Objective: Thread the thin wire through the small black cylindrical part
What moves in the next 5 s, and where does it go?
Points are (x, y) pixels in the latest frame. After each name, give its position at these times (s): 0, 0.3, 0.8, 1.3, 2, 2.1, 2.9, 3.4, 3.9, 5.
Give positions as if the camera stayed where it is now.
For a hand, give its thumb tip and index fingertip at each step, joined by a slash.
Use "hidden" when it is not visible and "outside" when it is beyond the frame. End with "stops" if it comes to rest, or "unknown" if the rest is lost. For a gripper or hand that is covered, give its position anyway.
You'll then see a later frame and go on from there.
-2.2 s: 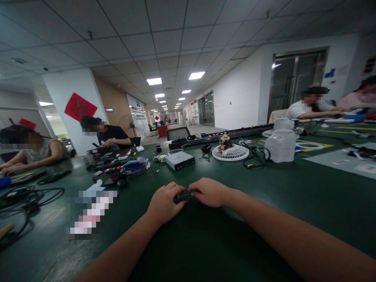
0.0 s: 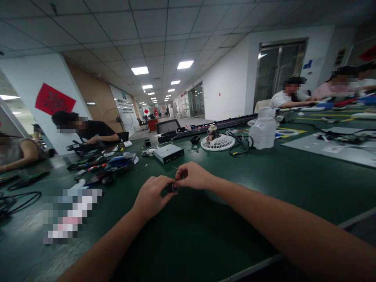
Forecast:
small black cylindrical part: (171, 187) (169, 187) (165, 185) (167, 187) (168, 188) (168, 187) (167, 188) (167, 187) (167, 187) (164, 184)
small thin screwdriver: (180, 171) (179, 176) (182, 175) (180, 180) (181, 178) (181, 181) (180, 183) (180, 180) (180, 180) (179, 183)
left hand: (174, 193)/(175, 185) (172, 192)/(173, 183) (170, 189)/(169, 181) (172, 192)/(171, 184) (171, 192)/(172, 185) (171, 192)/(172, 185) (171, 191)/(172, 184) (169, 191)/(172, 183) (170, 191)/(172, 183) (166, 187)/(168, 178)
right hand: (175, 188)/(177, 182) (174, 188)/(173, 182) (181, 179)/(180, 180) (179, 184)/(179, 184) (180, 183)/(175, 183) (181, 185)/(176, 185) (179, 186)/(176, 186) (179, 185)/(177, 185) (178, 185)/(177, 184) (175, 193)/(178, 186)

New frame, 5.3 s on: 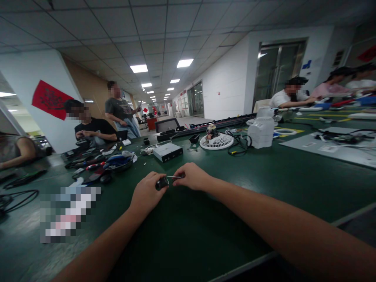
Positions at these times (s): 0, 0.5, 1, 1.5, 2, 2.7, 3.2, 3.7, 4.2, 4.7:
left hand: (166, 185)/(167, 178) (171, 191)/(173, 178) (172, 193)/(176, 183) (173, 194)/(173, 181) (172, 189)/(168, 180) (170, 192)/(169, 183) stops
right hand: (175, 186)/(173, 181) (173, 182)/(172, 180) (172, 189)/(174, 181) (173, 187)/(173, 182) (172, 183)/(173, 178) (178, 184)/(176, 184) (179, 185)/(177, 186) (177, 184)/(176, 185) (178, 184)/(178, 186) (180, 185)/(179, 187)

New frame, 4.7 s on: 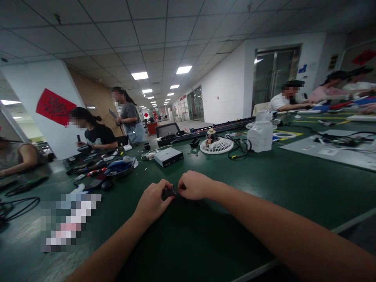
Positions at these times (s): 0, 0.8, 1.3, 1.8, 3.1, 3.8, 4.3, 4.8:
small black cylindrical part: (169, 193) (168, 192) (168, 193) (160, 187) (166, 192) (165, 191) (165, 190) (167, 193)
small thin screwdriver: (181, 187) (181, 184) (180, 187) (175, 196) (180, 174) (178, 178) (179, 183) (180, 186)
small dark round cap: hidden (179, 219) (179, 219) (179, 219) (174, 188) hidden hidden hidden
left hand: (171, 198)/(171, 190) (171, 197)/(173, 189) (170, 196)/(172, 188) (162, 190)/(161, 183) (173, 196)/(173, 188) (172, 195)/(170, 189) (169, 194)/(167, 186) (170, 197)/(171, 187)
right hand: (181, 191)/(180, 193) (182, 187)/(181, 190) (180, 189)/(179, 192) (172, 210)/(177, 203) (174, 191)/(175, 185) (174, 188)/(173, 183) (180, 185)/(177, 186) (179, 189)/(177, 190)

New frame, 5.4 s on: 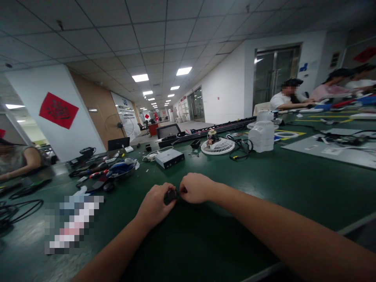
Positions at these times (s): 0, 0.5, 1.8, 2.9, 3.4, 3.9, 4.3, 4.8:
small thin screwdriver: (182, 191) (183, 188) (180, 185) (181, 190) (181, 190) (179, 191) (180, 189) (179, 184)
left hand: (172, 200)/(175, 191) (173, 201)/(177, 188) (172, 199)/(174, 186) (170, 197)/(172, 190) (168, 199)/(174, 192) (172, 199)/(176, 188) (172, 199)/(178, 188) (172, 197)/(173, 180)
right hand: (183, 194)/(182, 195) (183, 193)/(183, 194) (178, 191)/(176, 188) (178, 196)/(177, 195) (179, 193)/(178, 193) (177, 194)/(177, 195) (178, 195)/(178, 194) (173, 192)/(174, 190)

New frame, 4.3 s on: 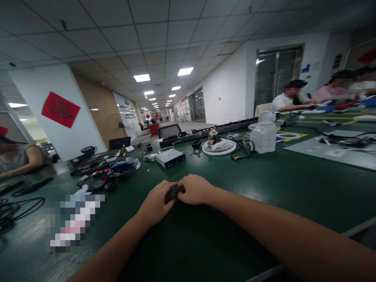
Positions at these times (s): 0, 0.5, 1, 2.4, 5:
small black cylindrical part: (172, 193) (169, 191) (167, 191) (169, 195) (167, 200)
small thin screwdriver: (182, 189) (180, 184) (181, 183) (182, 188) (192, 199)
left hand: (173, 199)/(179, 187) (173, 196)/(174, 180) (174, 196)/(174, 181) (173, 200)/(176, 188) (176, 196)/(177, 199)
right hand: (179, 194)/(179, 194) (174, 191)/(175, 190) (173, 191)/(174, 187) (182, 191)/(180, 193) unknown

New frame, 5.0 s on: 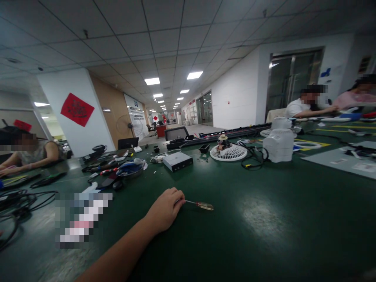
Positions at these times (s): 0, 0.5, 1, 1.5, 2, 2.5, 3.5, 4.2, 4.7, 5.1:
small black cylindrical part: (175, 204) (172, 200) (169, 197) (170, 195) (171, 196) (172, 196) (172, 195) (168, 190) (172, 193) (176, 194)
small thin screwdriver: (201, 205) (196, 201) (188, 190) (189, 187) (189, 189) (190, 188) (192, 191) (193, 176) (191, 186) (191, 188)
small dark round cap: hidden hidden hidden hidden hidden hidden (189, 199) (189, 199) (189, 194) (185, 193)
left hand: (185, 200)/(185, 204) (181, 198)/(183, 201) (175, 202)/(171, 200) (175, 200)/(174, 195) (176, 200)/(175, 196) (177, 201)/(178, 195) (176, 201)/(177, 193) (172, 193)/(171, 183) (176, 199)/(176, 191) (180, 201)/(181, 193)

